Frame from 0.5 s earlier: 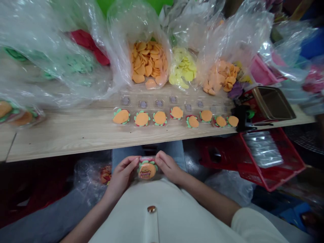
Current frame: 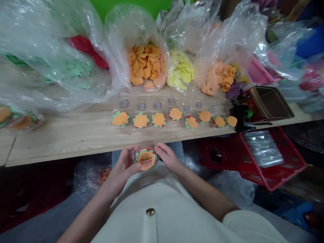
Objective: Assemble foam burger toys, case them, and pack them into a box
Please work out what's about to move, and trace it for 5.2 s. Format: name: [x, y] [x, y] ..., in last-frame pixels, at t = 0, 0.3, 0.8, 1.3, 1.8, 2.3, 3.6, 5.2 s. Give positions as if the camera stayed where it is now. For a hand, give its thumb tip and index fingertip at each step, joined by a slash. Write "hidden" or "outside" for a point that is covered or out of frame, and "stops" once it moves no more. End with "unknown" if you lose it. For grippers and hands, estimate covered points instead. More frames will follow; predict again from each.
foam burger in clear case: [146, 159] [146, 144] [150, 155] [150, 175] [156, 171] [157, 170] [148, 138] [202, 124]
left hand: [141, 158]/[138, 148] [148, 146]/[137, 137] [144, 151]/[145, 146] [144, 163]/[144, 165] [150, 160]/[151, 160] [149, 165]/[150, 165] [149, 139]/[146, 133] [202, 118]/[198, 114]
right hand: [154, 147]/[156, 155] [156, 134]/[154, 142] [161, 145]/[160, 151] [158, 165]/[162, 172] [153, 158]/[160, 162] [162, 156]/[165, 164] [157, 143]/[157, 150] unknown

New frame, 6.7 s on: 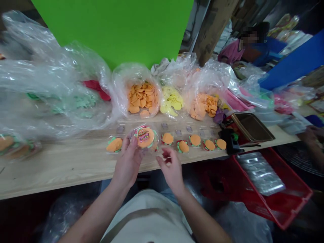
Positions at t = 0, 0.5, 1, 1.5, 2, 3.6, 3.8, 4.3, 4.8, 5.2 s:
foam burger in clear case: [145, 138] [136, 142] [76, 156] [89, 146] [97, 146] [109, 144] [108, 145] [100, 149] [55, 151] [55, 151]
left hand: [137, 138]/[139, 130] [117, 146]/[120, 137] [41, 160]/[51, 153] [49, 152]/[61, 150] [76, 149]/[91, 142] [84, 149]/[94, 143] [82, 148]/[96, 141] [73, 155]/[81, 154] unknown
right hand: [157, 157]/[161, 150] [132, 156]/[132, 161] [97, 181]/[97, 179] [88, 166]/[88, 165] [92, 169]/[92, 164] [105, 158]/[104, 162] [100, 162]/[99, 166] [92, 162]/[95, 165] [116, 137]/[116, 138] [114, 134]/[112, 132]

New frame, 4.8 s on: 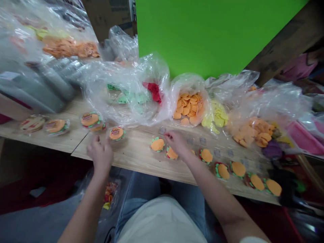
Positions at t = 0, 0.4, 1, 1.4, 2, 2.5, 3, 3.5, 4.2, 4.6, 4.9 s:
foam burger in clear case: [157, 144] [155, 148] [154, 147] [155, 160] [166, 172] [170, 169] [173, 161] [166, 209] [167, 222] [170, 218] [172, 223]
right hand: [165, 138]/[163, 139] [164, 135]/[162, 132] [161, 148]/[158, 140] [156, 141]/[161, 151] [181, 160]/[176, 169] [179, 148]/[179, 158] [190, 155]/[185, 162] [174, 195]/[177, 201] [177, 216]/[179, 221] [182, 214]/[184, 219] [177, 218]/[177, 219]

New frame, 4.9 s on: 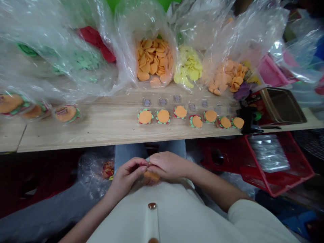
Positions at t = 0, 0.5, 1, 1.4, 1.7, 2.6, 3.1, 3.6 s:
foam burger in clear case: [151, 175] [157, 175] [160, 180] [166, 140] [182, 124] [200, 111] [195, 109] [179, 109]
left hand: [146, 169]/[147, 167] [154, 168]/[155, 165] [160, 172]/[163, 171] [165, 139]/[166, 132] [192, 124]/[189, 118] [227, 108]/[223, 107] [214, 104]/[213, 103] [188, 107]/[185, 102]
right hand: [149, 172]/[152, 172] [158, 169]/[161, 172] [163, 175]/[165, 176] [185, 132]/[182, 139] [189, 134]/[183, 136] [270, 131]/[267, 132] [229, 127]/[228, 119] [193, 120]/[195, 108]

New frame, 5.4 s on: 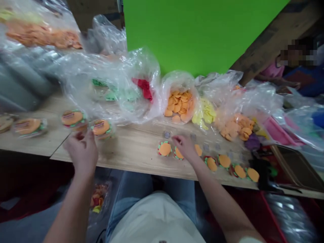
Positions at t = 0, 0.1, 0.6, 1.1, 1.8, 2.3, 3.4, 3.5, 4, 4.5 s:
foam burger in clear case: [165, 149] [165, 149] [161, 152] [160, 153] [152, 207] [151, 213] [163, 196] [163, 208] [163, 215] [161, 188]
right hand: [172, 140]/[170, 141] [174, 129]/[173, 129] [171, 158]/[166, 146] [174, 147]/[171, 144] [159, 185]/[165, 193] [162, 197]/[164, 203] [173, 178]/[174, 188] [172, 184]/[174, 194] [172, 191]/[176, 203] [181, 177]/[177, 188]

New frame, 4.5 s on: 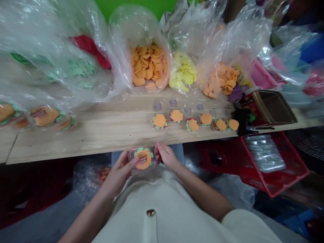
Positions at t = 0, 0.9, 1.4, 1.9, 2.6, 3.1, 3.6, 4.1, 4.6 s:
foam burger in clear case: [143, 159] [158, 127] [170, 116] [170, 116] [172, 116] [159, 112] [153, 117] [104, 130] [23, 108]
left hand: [140, 160]/[140, 151] [160, 129]/[155, 123] [173, 113]/[174, 111] unknown
right hand: [157, 144]/[156, 155] [156, 141]/[153, 145] [269, 125]/[264, 126] [263, 132]/[259, 135] [187, 129]/[193, 112] [184, 134]/[182, 133] [165, 127]/[162, 130] [146, 160]/[143, 161] [151, 142]/[148, 143]

